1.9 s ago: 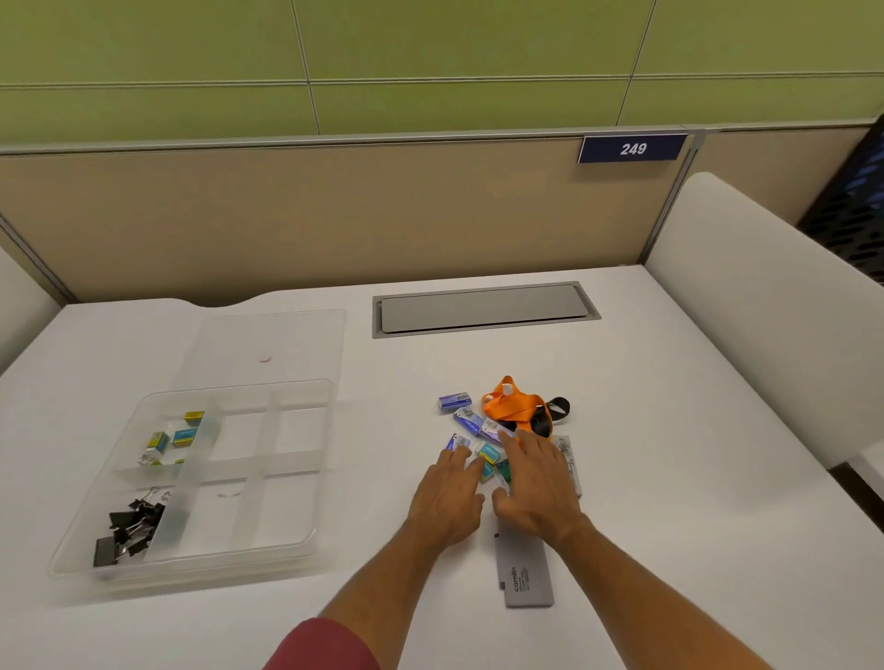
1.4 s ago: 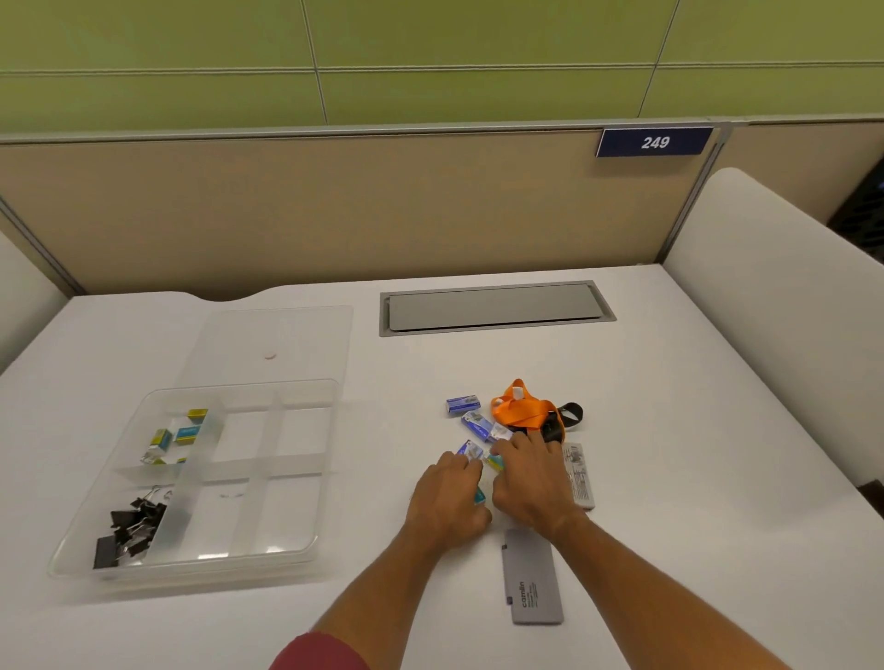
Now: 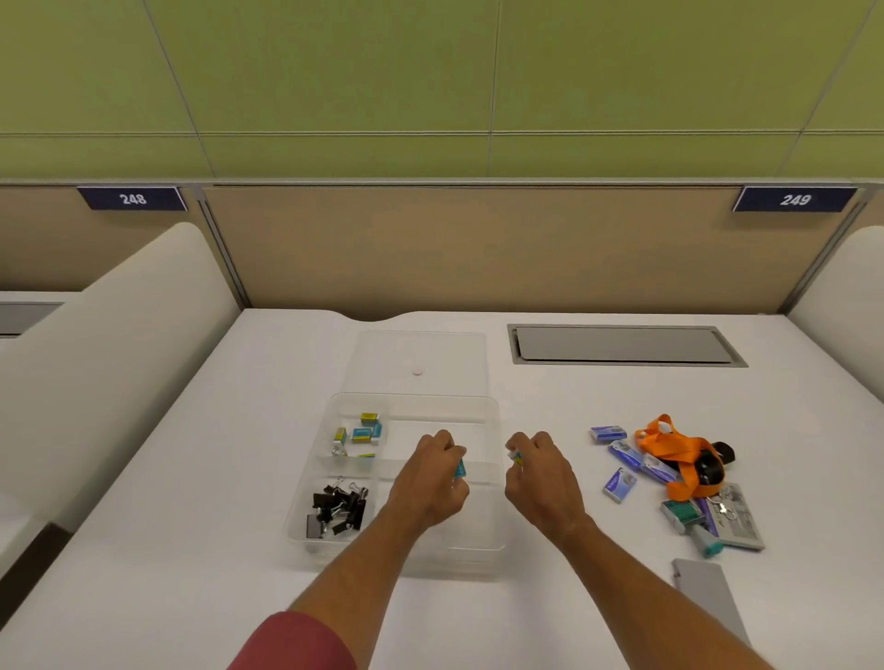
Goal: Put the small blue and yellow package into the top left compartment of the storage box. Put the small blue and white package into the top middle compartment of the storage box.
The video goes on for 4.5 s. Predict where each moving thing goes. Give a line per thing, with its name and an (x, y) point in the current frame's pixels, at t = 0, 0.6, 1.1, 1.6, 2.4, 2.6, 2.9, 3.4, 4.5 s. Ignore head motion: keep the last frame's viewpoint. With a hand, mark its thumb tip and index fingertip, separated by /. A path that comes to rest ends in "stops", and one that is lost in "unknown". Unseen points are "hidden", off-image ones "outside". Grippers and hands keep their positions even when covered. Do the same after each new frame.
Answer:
small blue and yellow package: (460, 470) (365, 442) (353, 448) stops
small blue and yellow package: (515, 456) (455, 452) (398, 436) (368, 447) stops
left hand: (460, 475)/(460, 445) (351, 450)/(360, 427) (347, 456)/(344, 405) (337, 457)/(328, 403) (425, 474)/(412, 412) (463, 480)/(449, 416) (527, 491)/(511, 425) (577, 495)/(558, 431) (604, 458)/(626, 414)
right hand: (509, 461)/(507, 442) (449, 456)/(443, 439) (381, 433)/(382, 414) (363, 439)/(368, 404) (442, 473)/(475, 427) (483, 480)/(517, 434) (542, 489)/(573, 445) (589, 500)/(614, 461) (629, 491)/(638, 462)

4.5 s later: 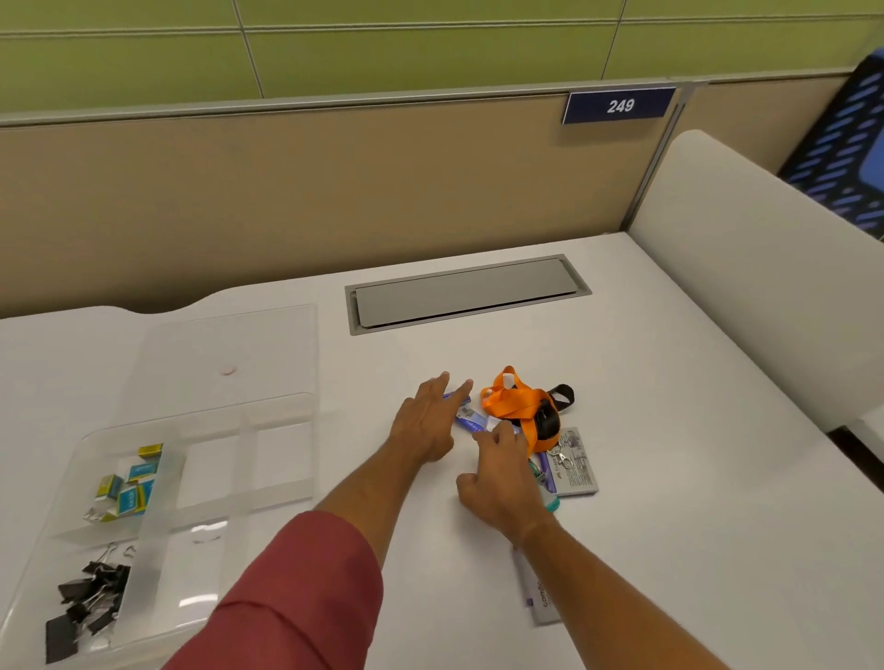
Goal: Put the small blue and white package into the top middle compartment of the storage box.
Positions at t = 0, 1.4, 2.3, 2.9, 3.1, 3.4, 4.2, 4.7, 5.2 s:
small blue and white package: (454, 398) hidden hidden hidden hidden hidden hidden (215, 485) (215, 485)
small blue and white package: (471, 417) (479, 427) (396, 430) (241, 455) (201, 466) (199, 459) (232, 467) (220, 480) (220, 480)
small blue and white package: (500, 427) (499, 423) (431, 420) (322, 448) (296, 454) (280, 455) (276, 456) (228, 449) (197, 462)
left hand: (447, 431)/(466, 377) (486, 434)/(474, 402) (398, 430)/(383, 428) (241, 457)/(229, 452) (201, 465)/(188, 454) (201, 466)/(185, 443) (240, 480)/(237, 434) (160, 450)/(151, 407) (109, 462)/(104, 423)
right hand: (466, 469)/(478, 430) (491, 424)/(505, 397) (418, 424)/(428, 401) (299, 457)/(311, 436) (272, 463)/(284, 440) (251, 463)/(265, 440) (238, 462)/(257, 434) (177, 467)/(202, 429) (169, 474)/(181, 429)

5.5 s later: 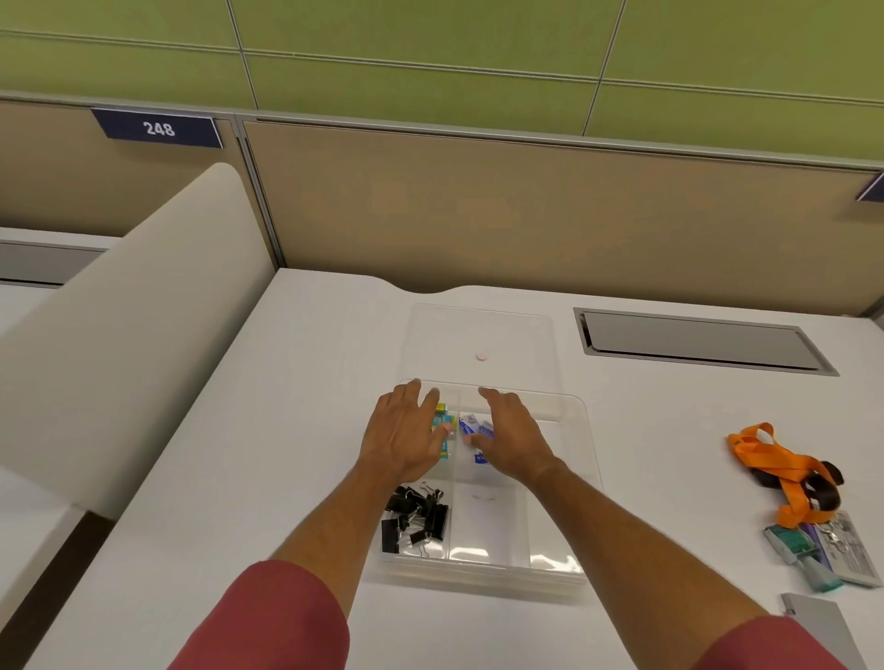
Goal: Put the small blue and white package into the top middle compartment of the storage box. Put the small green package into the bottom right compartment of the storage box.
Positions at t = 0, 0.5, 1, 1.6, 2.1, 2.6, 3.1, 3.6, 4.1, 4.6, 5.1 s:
small green package: (801, 555) (801, 555) (801, 555) (801, 555) (796, 546) (790, 536) (686, 500) (583, 502) (546, 516) (550, 529) hidden
left hand: (448, 419)/(434, 381) (510, 447)/(492, 387) (627, 500)/(613, 427) (739, 564)/(715, 485) (730, 570)/(702, 492) (735, 569)/(703, 487) (658, 550)/(622, 461) (561, 543)/(527, 459) (522, 535)/(495, 458) (535, 536)/(510, 458) (641, 570)/(618, 481)
right hand: (465, 435)/(482, 388) (525, 459)/(559, 410) (654, 511)/(701, 469) (786, 570)/(824, 537) (828, 577)/(818, 575) (805, 566)/(806, 570) (705, 533)/(701, 525) (585, 529)/(596, 520) (542, 525)/(560, 512) (562, 519)/(572, 507) (669, 566)/(714, 516)

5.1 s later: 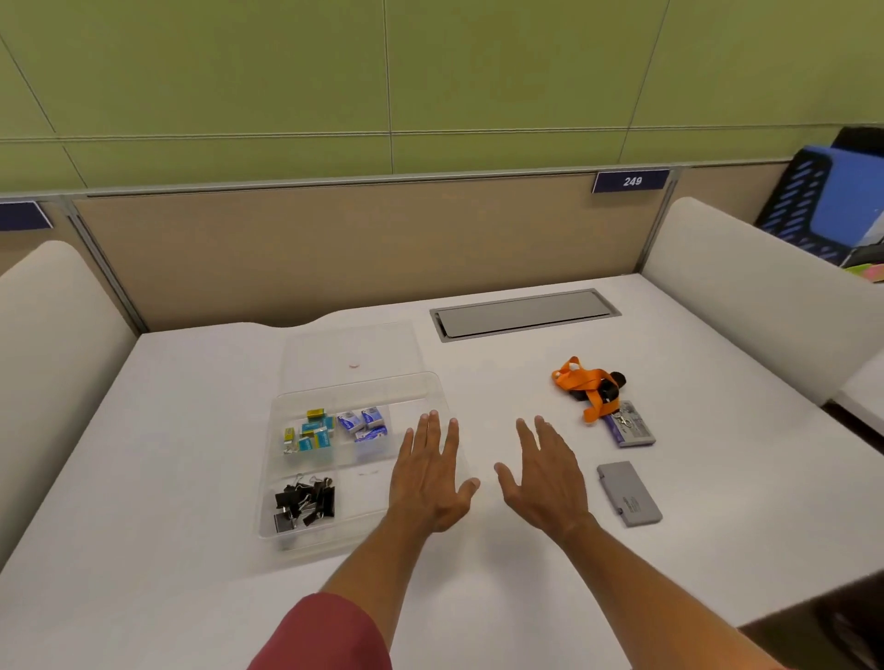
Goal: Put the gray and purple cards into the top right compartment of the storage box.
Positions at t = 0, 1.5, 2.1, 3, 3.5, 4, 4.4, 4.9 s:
gray card: (628, 493) (630, 484) (606, 462) (565, 434) (474, 416) (411, 399) (421, 406) (420, 413)
purple and white card: (628, 426) (625, 425) (623, 422) (615, 389) (519, 387) (479, 384) (485, 386) (464, 375)
left hand: (478, 470)/(451, 412) (639, 488)/(605, 456) (601, 455)/(587, 442) (546, 432)/(539, 417) (456, 404)/(450, 406) (399, 387)/(398, 396) (412, 392)/(403, 395) (410, 386)/(399, 383)
right hand: (497, 461)/(522, 418) (630, 432)/(650, 417) (623, 443)/(648, 425) (628, 395)/(636, 389) (536, 383)/(537, 382) (496, 377)/(496, 376) (501, 375)/(501, 376) (474, 366)/(476, 366)

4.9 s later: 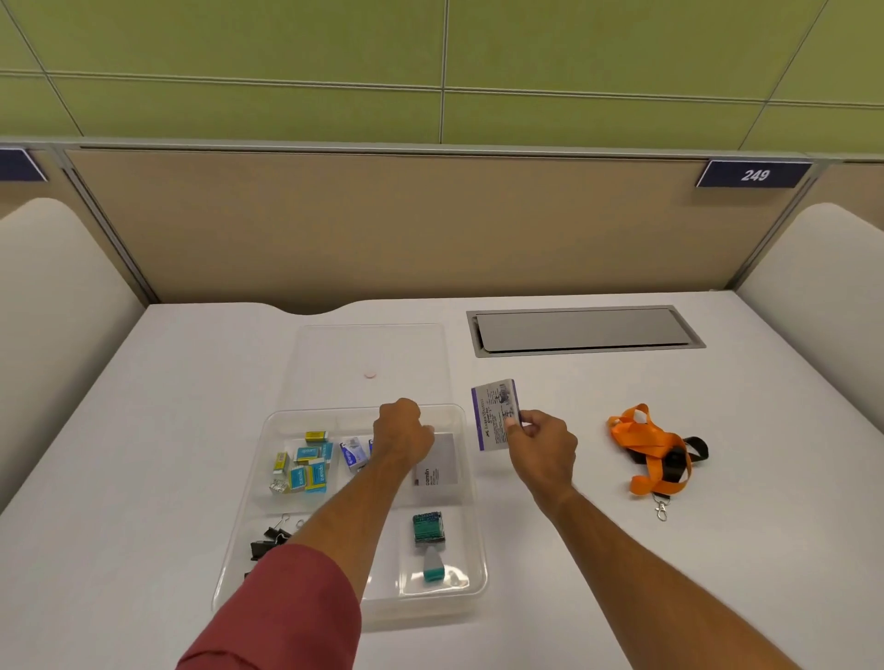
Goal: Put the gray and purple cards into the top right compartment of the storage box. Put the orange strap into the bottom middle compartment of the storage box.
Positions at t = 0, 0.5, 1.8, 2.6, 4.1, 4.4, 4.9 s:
purple and white card: (496, 414) (439, 447) (412, 454) stops
orange strap: (651, 448) (651, 448) (651, 448) (638, 439) (719, 427) (702, 428) (649, 414)
black strap: (678, 459) (678, 459) (678, 459) (678, 459) (640, 461) (645, 487) (582, 439)
left hand: (427, 423)/(415, 415) (394, 429)/(375, 387) (520, 474)/(492, 411) (581, 467)/(548, 414) (660, 489)/(663, 464) (656, 505)/(650, 485) (607, 454)/(604, 444)
right hand: (511, 416)/(513, 413) (452, 444)/(455, 448) (553, 489)/(590, 447) (637, 443)/(646, 416) (735, 412)/(727, 409) (713, 410)/(706, 408) (665, 400)/(659, 394)

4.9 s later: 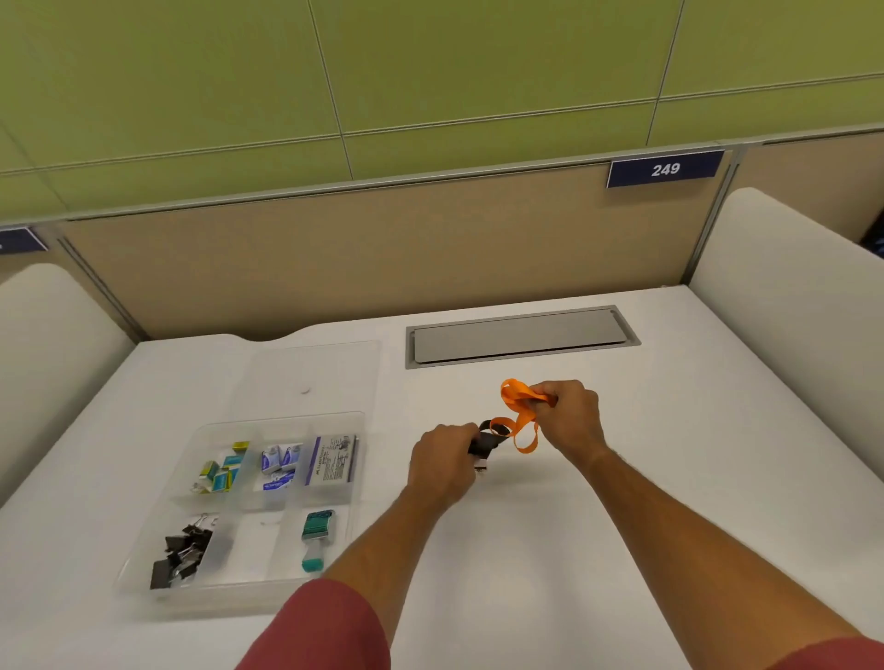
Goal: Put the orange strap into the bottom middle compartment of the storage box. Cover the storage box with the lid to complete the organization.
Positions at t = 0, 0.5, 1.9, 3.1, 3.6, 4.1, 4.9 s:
orange strap: (519, 410) (413, 416) (245, 488) (255, 540) stops
black strap: (485, 441) (398, 429) (307, 531) (304, 539) stops
left hand: (474, 450)/(477, 441) (360, 450)/(363, 437) (221, 544)/(221, 499) (188, 522)/(173, 458) (223, 450)/(197, 401) (236, 411)/(213, 388) (238, 386)/(224, 387)
right hand: (528, 395)/(530, 391) (420, 402)/(424, 394) (236, 473)/(251, 464) (205, 514)/(254, 447) (251, 438)/(304, 385) (301, 393)/(350, 372) (333, 378)/(367, 379)

